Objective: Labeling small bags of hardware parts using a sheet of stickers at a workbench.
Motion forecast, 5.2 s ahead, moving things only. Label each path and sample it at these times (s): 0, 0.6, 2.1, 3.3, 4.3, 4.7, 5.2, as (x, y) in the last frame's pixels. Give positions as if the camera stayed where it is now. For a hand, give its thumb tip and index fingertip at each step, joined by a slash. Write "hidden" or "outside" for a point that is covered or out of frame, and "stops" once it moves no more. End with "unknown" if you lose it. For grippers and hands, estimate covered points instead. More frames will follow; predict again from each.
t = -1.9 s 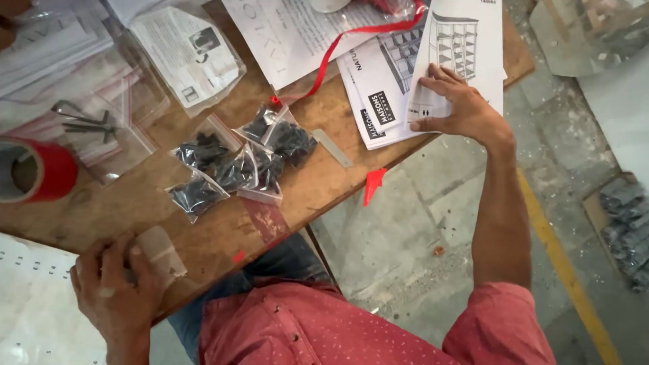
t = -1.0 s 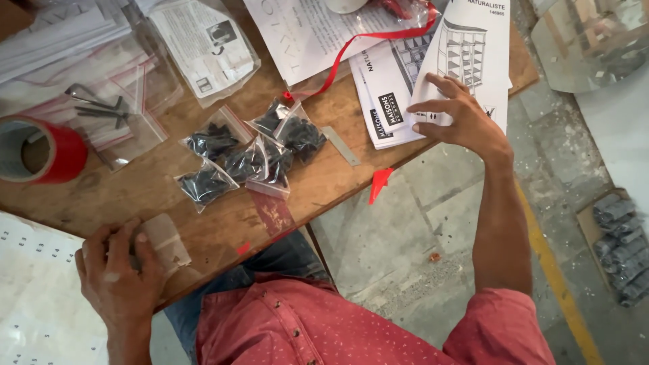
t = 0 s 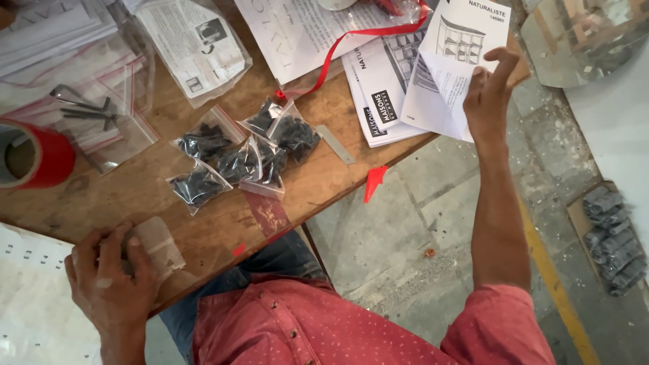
white Naturaliste instruction booklet: (458, 63) (456, 62) (466, 56) (478, 57) (489, 53) (484, 50) (476, 50)
left hand: (129, 244)/(127, 231) (131, 245)/(127, 232) (139, 242)/(134, 231) (144, 236)/(138, 229) stops
right hand: (484, 69)/(491, 61) (398, 131)/(404, 93) (455, 94)/(450, 79) (439, 104)/(428, 88) (492, 71)/(499, 57) (465, 83)/(457, 72) (415, 92)/(426, 65)

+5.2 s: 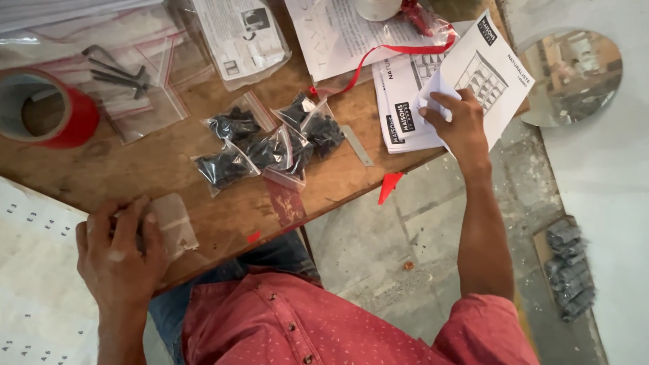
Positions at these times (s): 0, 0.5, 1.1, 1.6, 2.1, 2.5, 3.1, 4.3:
white Naturaliste instruction booklet: (479, 85) (481, 84) (476, 81) (470, 80) (473, 86) (480, 84) (467, 89) (25, 245)
left hand: (148, 218)/(143, 207) (149, 217)/(145, 208) (145, 222)/(139, 212) (145, 222)/(138, 212) (148, 221)/(143, 208) (153, 217)/(146, 207) (151, 219)/(143, 210) (78, 339)/(13, 296)
right hand: (422, 114)/(434, 92) (449, 101)/(450, 98) (486, 105)/(475, 95) (474, 103)/(461, 98) (407, 110)/(430, 90) (436, 96)/(436, 83) (485, 90)/(489, 84) (191, 294)/(140, 281)

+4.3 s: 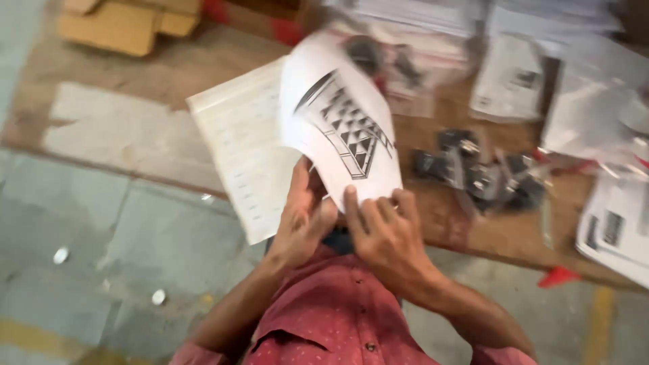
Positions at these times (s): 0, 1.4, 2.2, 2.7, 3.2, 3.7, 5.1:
white Naturaliste instruction booklet: (340, 122) (278, 141) (277, 145) (272, 141) (285, 136) stops
left hand: (336, 194)/(318, 144) (269, 187)/(273, 159) (261, 180)/(271, 170) (254, 178)/(264, 168) (269, 182)/(270, 165) (269, 183)/(269, 166) (266, 186)/(262, 172)
right hand: (369, 227)/(354, 192) (275, 208)/(275, 177) (308, 172)/(309, 172) (339, 150)/(323, 144) (275, 221)/(281, 174) (286, 214)/(282, 180) (363, 134)/(349, 124)

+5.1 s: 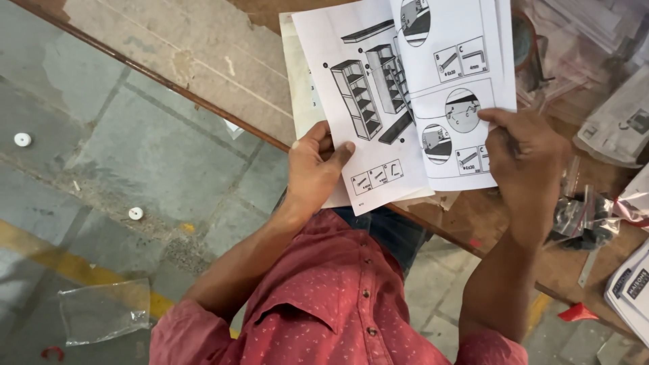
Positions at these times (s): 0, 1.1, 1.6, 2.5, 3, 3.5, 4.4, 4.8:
white Naturaliste instruction booklet: (406, 101) (379, 100) (386, 101) outside outside outside outside outside
left hand: (351, 144)/(349, 126) (351, 142)/(348, 125) (345, 139)/(345, 122) (422, 165)/(421, 151) (436, 166)/(434, 156) (430, 166)/(429, 157) (438, 167)/(442, 157) (415, 161)/(419, 149)
right hand: (497, 131)/(490, 114) (426, 141)/(442, 105) (377, 199)/(377, 144) (626, 337)/(634, 334) outside (640, 350)/outside (622, 339)/outside outside

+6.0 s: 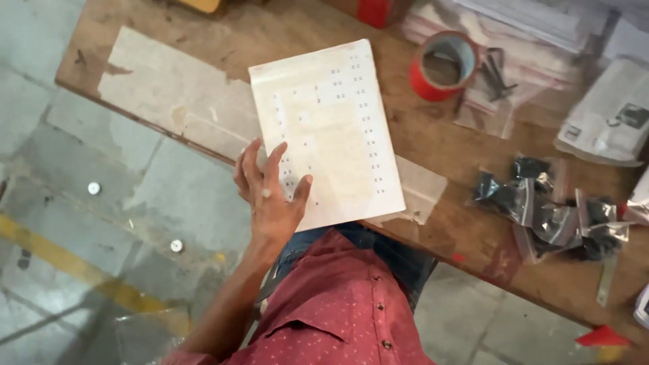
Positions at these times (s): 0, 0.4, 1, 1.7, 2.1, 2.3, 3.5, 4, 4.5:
sheet of label stickers: (327, 134) (326, 136) (337, 128) (328, 137) (321, 141) (326, 139) (335, 150) (344, 140) (348, 145)
left hand: (309, 181)/(287, 148) (307, 195)/(281, 168) (315, 216)/(297, 180) (299, 218)/(288, 188) (297, 180)/(285, 148) (305, 180)/(294, 146) (301, 190)/(278, 142) (310, 188)/(293, 144) (314, 191)/(286, 143)

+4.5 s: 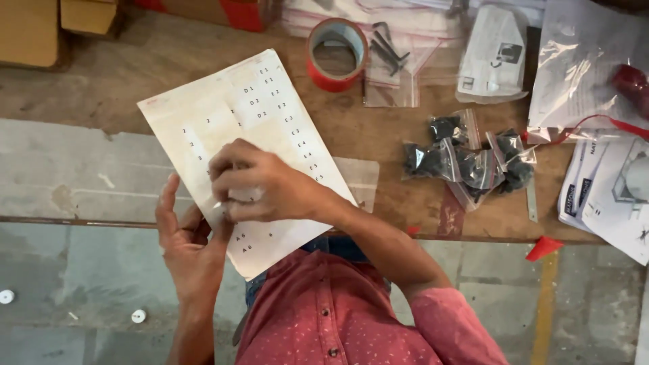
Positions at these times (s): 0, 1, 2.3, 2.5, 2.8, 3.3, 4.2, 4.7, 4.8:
sheet of label stickers: (246, 152) (278, 156) stops
small open cardboard box of parts: hidden hidden outside (426, 4) (442, 29) (441, 34) (475, 27) (451, 26) (451, 26)
small white sticker: (217, 206) (283, 191) (297, 193) (296, 191) hidden hidden (297, 196) stops
left hand: (229, 213)/(175, 176) (263, 153)/(257, 130) (403, 27)/(378, 0) (443, 73)/(419, 57) (448, 84)/(488, 51) (470, 120)/(496, 84) (436, 56)/(499, 14) (469, 13)/(506, 41) (477, 30)/(503, 59)
right hand: (234, 206)/(224, 197) (289, 192)/(291, 185) (301, 193)/(301, 185) (299, 191)/(301, 183) (295, 195)/(294, 177) (295, 203)/(291, 183) (299, 200)/(305, 192) (296, 202)/(301, 195) (296, 203)/(301, 196)

